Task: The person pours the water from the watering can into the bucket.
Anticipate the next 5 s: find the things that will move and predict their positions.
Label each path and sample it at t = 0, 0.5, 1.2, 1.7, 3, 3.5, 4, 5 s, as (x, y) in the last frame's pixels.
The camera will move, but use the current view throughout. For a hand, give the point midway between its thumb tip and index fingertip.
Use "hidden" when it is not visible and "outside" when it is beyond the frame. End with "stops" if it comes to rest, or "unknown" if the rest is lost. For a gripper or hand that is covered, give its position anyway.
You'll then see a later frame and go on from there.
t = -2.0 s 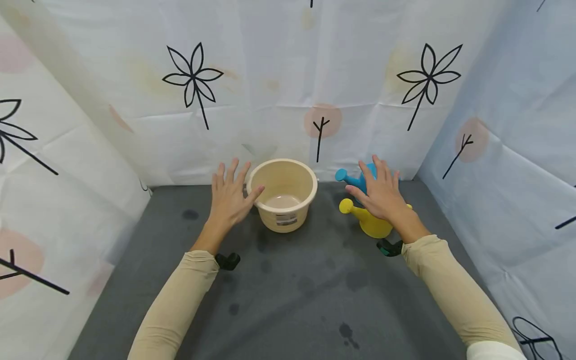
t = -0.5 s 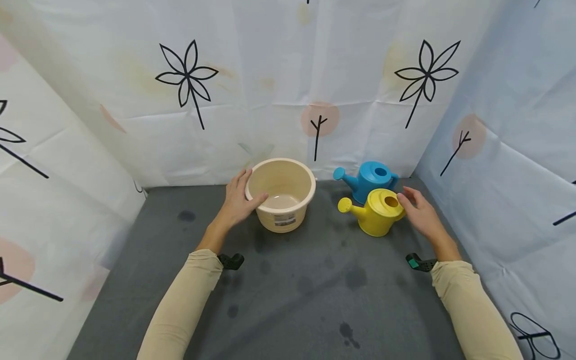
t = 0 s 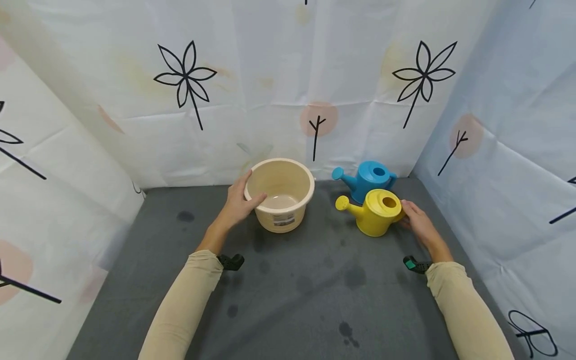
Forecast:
yellow watering can: (375, 214) (375, 214) (373, 212) (374, 203) (348, 193) (345, 191) (343, 188) (341, 186)
right hand: (399, 201) (400, 207) (398, 199) (398, 191) (362, 175) (360, 173) (352, 168) (345, 165)

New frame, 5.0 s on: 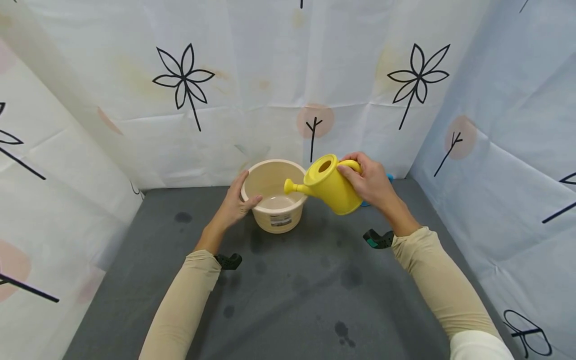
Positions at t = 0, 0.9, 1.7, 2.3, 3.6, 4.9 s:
right hand: (341, 165) (337, 160) (331, 158) (329, 157) (327, 154) (324, 153)

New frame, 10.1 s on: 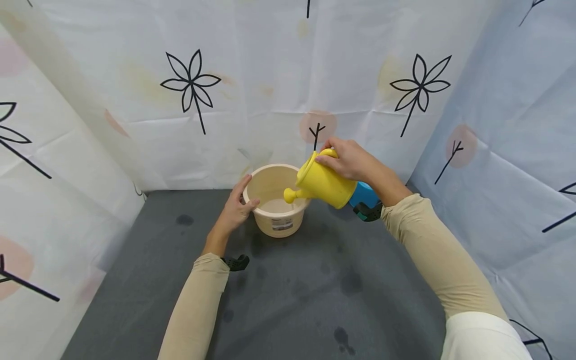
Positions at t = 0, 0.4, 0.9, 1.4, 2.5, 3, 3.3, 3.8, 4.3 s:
yellow watering can: (326, 181) (326, 180) (325, 180) (325, 180) (323, 179) (321, 179) (319, 179) (317, 178) (312, 179)
right hand: (319, 157) (319, 157) (318, 157) (317, 156) (314, 155) (310, 156) (308, 156) (303, 156) (294, 157)

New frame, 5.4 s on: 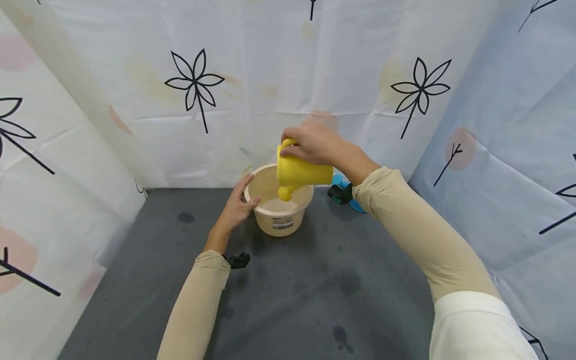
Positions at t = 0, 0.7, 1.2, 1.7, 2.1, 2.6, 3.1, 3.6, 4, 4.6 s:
yellow watering can: (303, 170) (304, 168) (303, 170) (313, 173) (322, 174) (328, 179) (334, 188) (337, 193) (345, 197) (367, 211)
right hand: (281, 150) (280, 150) (281, 151) (302, 153) (318, 155) (336, 160) (353, 173) (361, 179) (370, 185) (396, 201)

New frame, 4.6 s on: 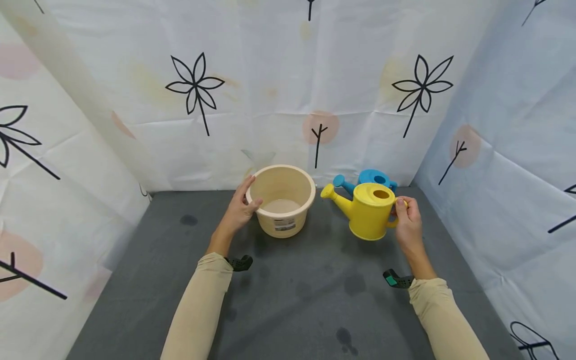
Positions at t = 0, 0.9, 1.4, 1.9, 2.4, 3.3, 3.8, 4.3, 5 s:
yellow watering can: (369, 211) (419, 206) (424, 207) (420, 210) stops
right hand: (398, 201) (456, 208) (457, 213) (446, 216) (444, 223) (436, 222) (424, 202) (389, 190) (383, 179)

